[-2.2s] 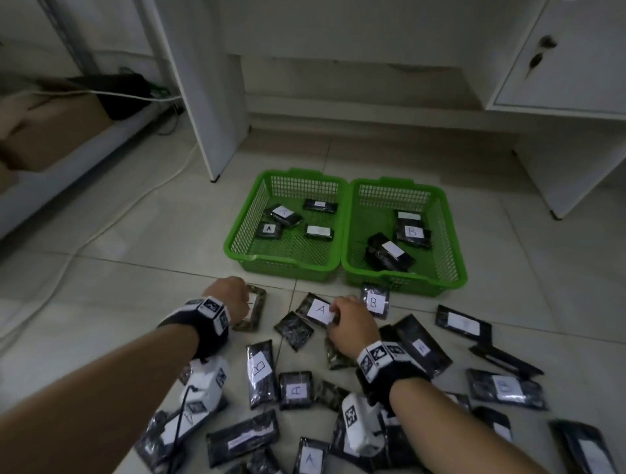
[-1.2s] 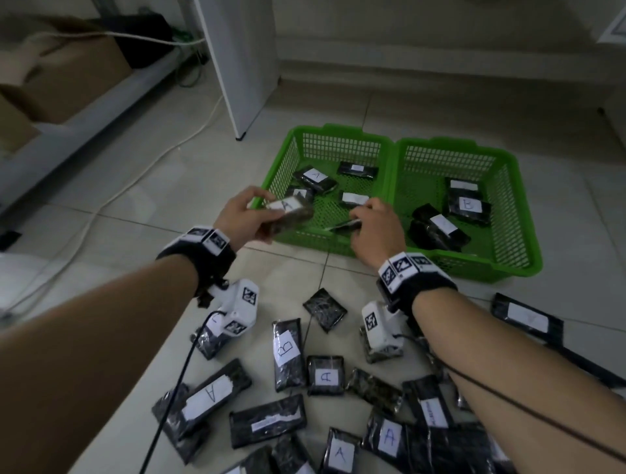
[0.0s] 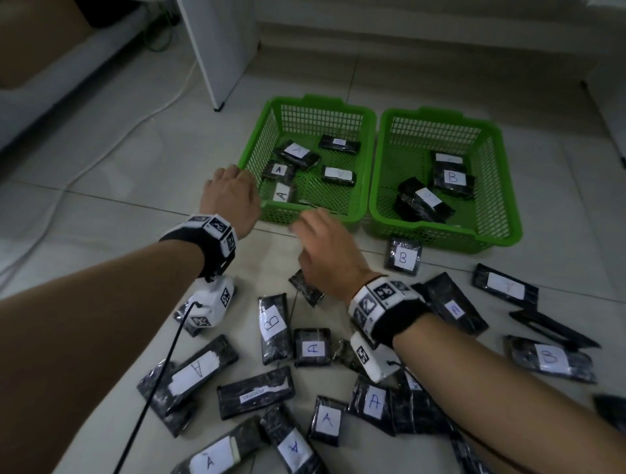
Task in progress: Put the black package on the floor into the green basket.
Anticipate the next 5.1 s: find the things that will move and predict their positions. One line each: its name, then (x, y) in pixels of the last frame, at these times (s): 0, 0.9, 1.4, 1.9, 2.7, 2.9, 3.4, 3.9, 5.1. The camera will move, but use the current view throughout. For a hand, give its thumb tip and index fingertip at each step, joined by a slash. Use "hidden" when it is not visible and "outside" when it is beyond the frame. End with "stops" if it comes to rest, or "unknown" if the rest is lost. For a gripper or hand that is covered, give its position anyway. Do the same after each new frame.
long black package labeled B: (274, 327) (330, 182) (408, 188) (394, 198) stops
glossy black package labeled B: hidden (417, 205) (475, 198) (449, 209) stops
small square black package labeled B: (404, 256) (404, 256) (404, 256) (404, 256) (414, 245) (422, 208) (411, 210) (417, 212) (417, 212)
small dark glossy package: (306, 286) (306, 286) (306, 286) (306, 286) (306, 286) (306, 286) (306, 286) (319, 284) (337, 177)
small mottled olive-black package: (362, 314) (362, 314) (362, 314) (362, 314) (362, 314) (362, 314) (362, 314) (364, 300) (426, 178)
left hand: (255, 188)/(251, 193) (329, 213)/(324, 169) (422, 195)/(406, 182) (413, 214)/(394, 218) (386, 221)/(380, 220) (382, 226)/(385, 209) (355, 239)/(359, 220) (324, 307)/(325, 275) (337, 178)/(337, 163)
right hand: (311, 246)/(298, 227) (415, 231)/(437, 202) (474, 216)/(488, 206) (482, 225)/(477, 231) (397, 264)/(397, 232) (405, 225)/(432, 179) (405, 210)/(422, 195) (370, 314)/(364, 297) (425, 190)/(431, 177)

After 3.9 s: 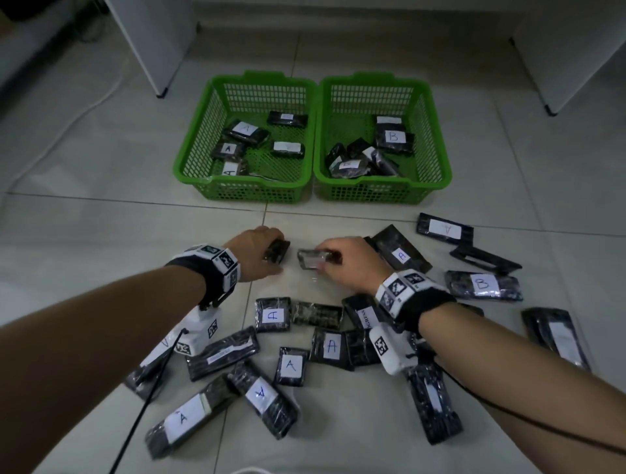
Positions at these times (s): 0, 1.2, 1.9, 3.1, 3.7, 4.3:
small dark glossy package: (277, 251) (279, 146) hidden hidden hidden hidden
small mottled olive-black package: (317, 258) (358, 135) (354, 149) stops
long black package with large A label: (156, 352) (156, 352) (156, 352) (247, 224) (319, 178) (303, 150)
black package with small A label: (145, 383) (145, 383) (145, 383) (166, 300) (251, 174) (230, 153)
left hand: (280, 269)/(279, 241) (275, 145)/(275, 131) (243, 176)/(232, 173) (136, 301)/(146, 297) (231, 184)/(233, 182) (259, 167)/(247, 169)
right hand: (322, 268)/(315, 254) (356, 145)/(362, 133) (299, 207)/(305, 181) (250, 258)/(261, 224) (315, 206)/(338, 168) (304, 153)/(312, 144)

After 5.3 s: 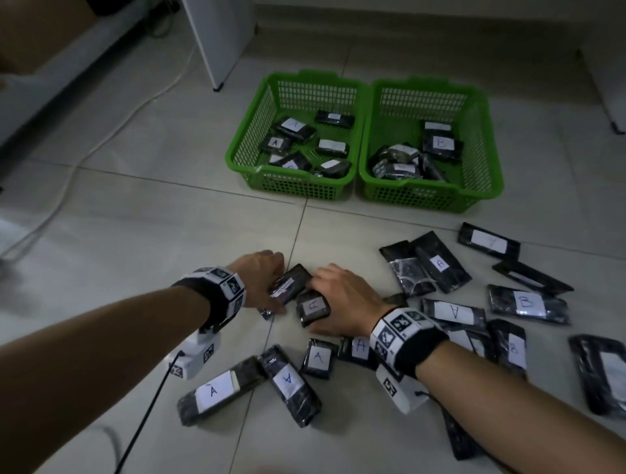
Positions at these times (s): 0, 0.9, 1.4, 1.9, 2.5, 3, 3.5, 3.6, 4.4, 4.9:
long black package with white strip: (286, 287) (280, 124) (277, 158) stops
square black package labeled A: (313, 307) (335, 161) hidden hidden hidden hidden hidden hidden hidden hidden
long olive-black package labeled A: (220, 389) (220, 389) (220, 389) (220, 389) (240, 336) (268, 172) (287, 129) (289, 148) (306, 158) (306, 158)
long glossy black package labeled A: (290, 384) (290, 384) (290, 384) (290, 384) (284, 312) (325, 188) (338, 131) (329, 136) (339, 157) (339, 157)
mottled olive-black oblong package: (348, 312) (348, 312) (348, 312) (348, 312) (348, 312) (348, 312) (348, 312) (348, 312) (348, 312) (349, 298)
left hand: (283, 307)/(276, 274) (281, 148)/(284, 130) (292, 171)/(282, 158) (232, 274)/(229, 260) (232, 368)/(224, 344) (272, 200)/(254, 177) (288, 148)/(278, 139) (288, 151)/(280, 147) (312, 194)/(310, 188) (328, 325)/(330, 301)
right hand: (306, 330)/(310, 296) (335, 170)/(341, 151) (319, 179)/(330, 158) (254, 351)/(272, 329) (247, 317)/(256, 293) (317, 211)/(326, 166) (340, 146)/(349, 145) (333, 146)/(342, 147) (356, 307)/(347, 285) (357, 311)/(358, 299)

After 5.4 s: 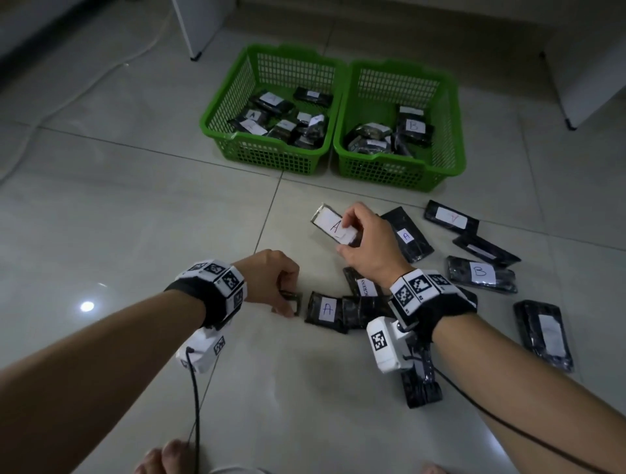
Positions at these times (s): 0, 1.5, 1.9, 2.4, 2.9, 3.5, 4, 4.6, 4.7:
mottled olive-black oblong package: (335, 226) (316, 112) (296, 125) (302, 121) (302, 121) (302, 121) (302, 121) (302, 121) hidden
small black package labeled A: (291, 303) (261, 103) (258, 120) stops
flat square black package labeled A: (326, 310) (326, 310) (326, 310) (326, 310) (326, 310) (323, 304) (314, 209) (299, 148) (301, 121)
black package with handwritten word label: (363, 284) (363, 284) (363, 284) (363, 284) (363, 284) (363, 283) (368, 216) (379, 153) (395, 122)
left hand: (290, 319)/(282, 291) (255, 101)/(254, 81) (253, 124)/(260, 115) (271, 132)/(268, 132) (330, 285)/(326, 265) (312, 301)/(315, 288) (302, 220)/(304, 213) (290, 157)/(291, 150) (296, 132)/(299, 122)
right hand: (342, 253)/(345, 234) (316, 124)/(320, 103) (298, 138)/(303, 124) (312, 151)/(313, 142) (370, 264)/(370, 261) (364, 291)/(347, 261) (391, 224)/(392, 212) (392, 186)/(391, 164) (400, 151)/(408, 127)

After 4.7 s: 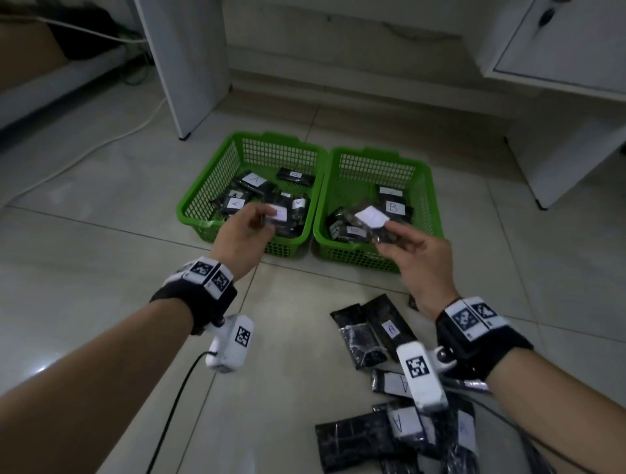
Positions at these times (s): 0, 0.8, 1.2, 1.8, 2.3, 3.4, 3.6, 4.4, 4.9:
flat square black package labeled A: (278, 214) (264, 207) (264, 207) (264, 207) (264, 207) hidden hidden hidden hidden
wide shiny black package labeled B: (358, 336) (358, 336) (368, 347) (337, 291) (341, 243) (333, 189) (349, 209) (332, 230) (332, 230)
wide black package with small A label: (390, 327) (390, 327) (388, 324) (406, 289) (409, 249) (338, 210) (282, 206) stops
left hand: (273, 226)/(276, 216) (317, 244)/(318, 230) (349, 357)/(367, 326) (319, 277)/(329, 286) (323, 244)/(324, 225) (333, 202)/(334, 186) (349, 216)/(353, 204) (330, 244)/(328, 208) (388, 274)/(392, 263)
right hand: (379, 248)/(386, 224) (390, 245)/(392, 234) (390, 353)/(395, 322) (420, 297)/(404, 287) (401, 275)/(425, 243) (349, 233)/(355, 224) (374, 232)/(371, 227) (369, 254)/(377, 267) (476, 308)/(470, 296)

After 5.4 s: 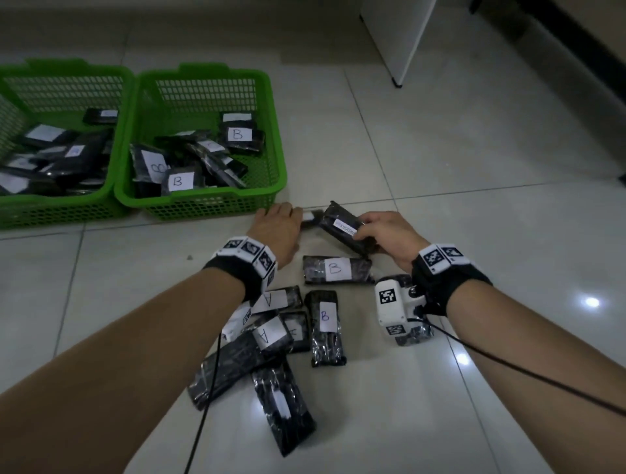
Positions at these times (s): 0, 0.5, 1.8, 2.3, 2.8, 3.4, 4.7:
black package with wide A label: (308, 218) (254, 174) (11, 164) (9, 174) stops
slim black package with white label: (346, 228) (324, 172) (63, 133) (62, 148) stops
oblong black package with large A label: (274, 300) (274, 300) (274, 300) (274, 300) (274, 296) (158, 232) outside
oblong glossy black package labeled B: (336, 270) (336, 270) hidden hidden (334, 268) (267, 207) (146, 161)
left hand: (294, 240)/(297, 215) (247, 193)/(248, 191) (25, 174)/(19, 174) (95, 193)/(94, 181) (279, 310)/(275, 286) (158, 248)/(153, 213) (216, 272)/(213, 263)
right hand: (355, 239)/(348, 229) (325, 206)/(340, 189) (59, 152)/(74, 132) (185, 184)/(183, 179) (348, 285)/(341, 255) (274, 229)/(280, 194) (268, 246)/(260, 220)

